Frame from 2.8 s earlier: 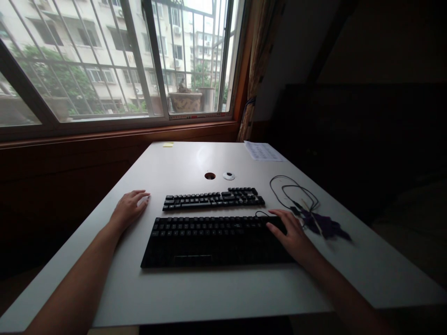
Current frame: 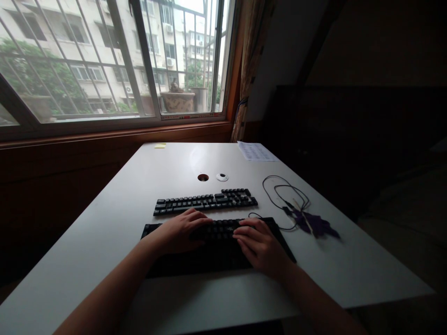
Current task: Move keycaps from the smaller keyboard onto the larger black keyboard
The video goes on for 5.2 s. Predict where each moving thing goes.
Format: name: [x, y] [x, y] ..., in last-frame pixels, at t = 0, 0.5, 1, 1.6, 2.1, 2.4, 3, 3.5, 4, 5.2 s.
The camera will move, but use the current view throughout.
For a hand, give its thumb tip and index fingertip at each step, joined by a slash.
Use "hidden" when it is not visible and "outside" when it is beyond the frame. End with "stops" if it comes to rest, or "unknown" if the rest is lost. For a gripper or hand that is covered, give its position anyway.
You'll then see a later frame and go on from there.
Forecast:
right hand: [241, 241]/[232, 240] [239, 241]/[230, 237] [240, 241]/[231, 239] [242, 242]/[234, 240] [243, 240]/[234, 238] [242, 235]/[232, 234] [247, 230]/[241, 225] [249, 227]/[244, 223] [242, 233]/[236, 228] [240, 240]/[233, 237]

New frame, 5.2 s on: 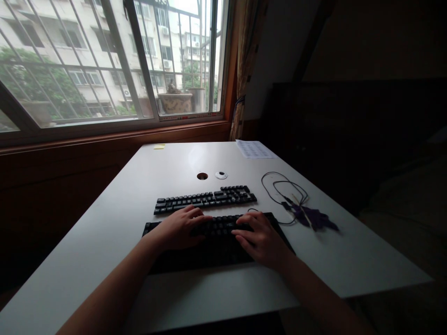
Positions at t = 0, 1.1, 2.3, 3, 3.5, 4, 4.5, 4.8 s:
small black keycap: [222, 188] [222, 188] [222, 188] [222, 188] [223, 188] [221, 186] [239, 220] [244, 229]
right hand: [240, 236]/[233, 234] [241, 233]/[233, 229] [241, 232]/[234, 232] [238, 194]/[236, 195] [225, 188]/[223, 186] [221, 187]/[220, 186] [241, 224]/[239, 221] [247, 230]/[244, 230]

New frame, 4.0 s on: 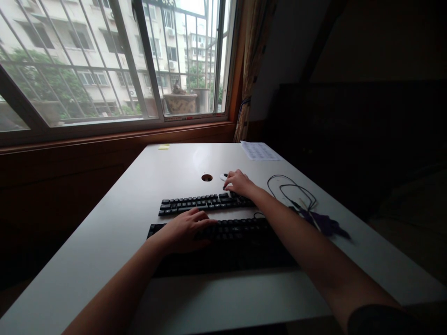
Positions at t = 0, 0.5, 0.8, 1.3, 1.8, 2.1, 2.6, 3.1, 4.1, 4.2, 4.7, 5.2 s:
small black keycap: [226, 188] [245, 224] [249, 233] [250, 233] [250, 232] [249, 232] [249, 232] hidden hidden hidden hidden hidden
right hand: [226, 189]/[224, 188] [247, 228]/[245, 225] [252, 234]/[249, 234] [253, 234]/[252, 236] [254, 234]/[250, 234] [253, 233]/[251, 238] [257, 227]/[249, 216] [250, 228]/[247, 215] [249, 229]/[246, 216] [249, 229]/[246, 216] [249, 230]/[246, 218] [260, 232]/[251, 228]

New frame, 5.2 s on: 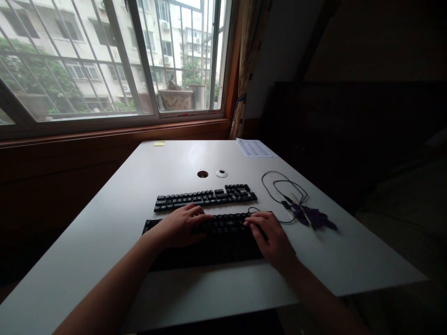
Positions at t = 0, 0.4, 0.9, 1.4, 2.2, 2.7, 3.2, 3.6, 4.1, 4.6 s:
small black keycap: [227, 187] [227, 187] [227, 187] [227, 187] [227, 187] [227, 187] [225, 186] [222, 186] [222, 186] [229, 197]
right hand: [254, 226]/[246, 222] [251, 231]/[244, 230] [251, 233]/[243, 232] [252, 233]/[244, 232] [254, 219]/[247, 218] [237, 187]/[231, 184] [232, 186]/[226, 183] [227, 181]/[223, 180] [223, 186]/[218, 182] [233, 198]/[232, 195]

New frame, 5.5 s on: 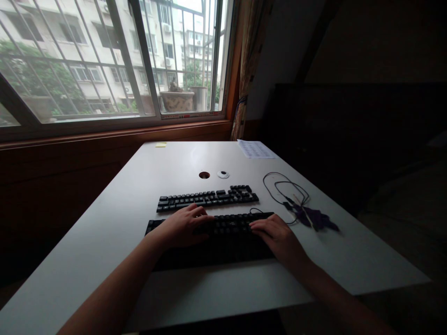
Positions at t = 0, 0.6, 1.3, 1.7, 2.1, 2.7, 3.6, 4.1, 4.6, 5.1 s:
right hand: [256, 229]/[251, 228] [255, 232]/[249, 230] [259, 234]/[250, 227] [257, 234]/[250, 229] [254, 233]/[250, 233] [254, 233]/[250, 234] [254, 233]/[253, 239] [261, 234]/[252, 228] stops

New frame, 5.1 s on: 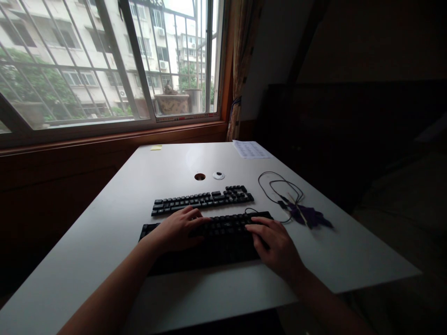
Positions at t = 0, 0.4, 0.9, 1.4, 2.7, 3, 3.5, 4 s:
right hand: [256, 235]/[247, 230] [256, 235]/[247, 232] [257, 234]/[248, 231] [260, 236]/[246, 232] [252, 241]/[241, 238] [252, 240]/[240, 237] [256, 237]/[244, 233] [256, 236]/[246, 235]

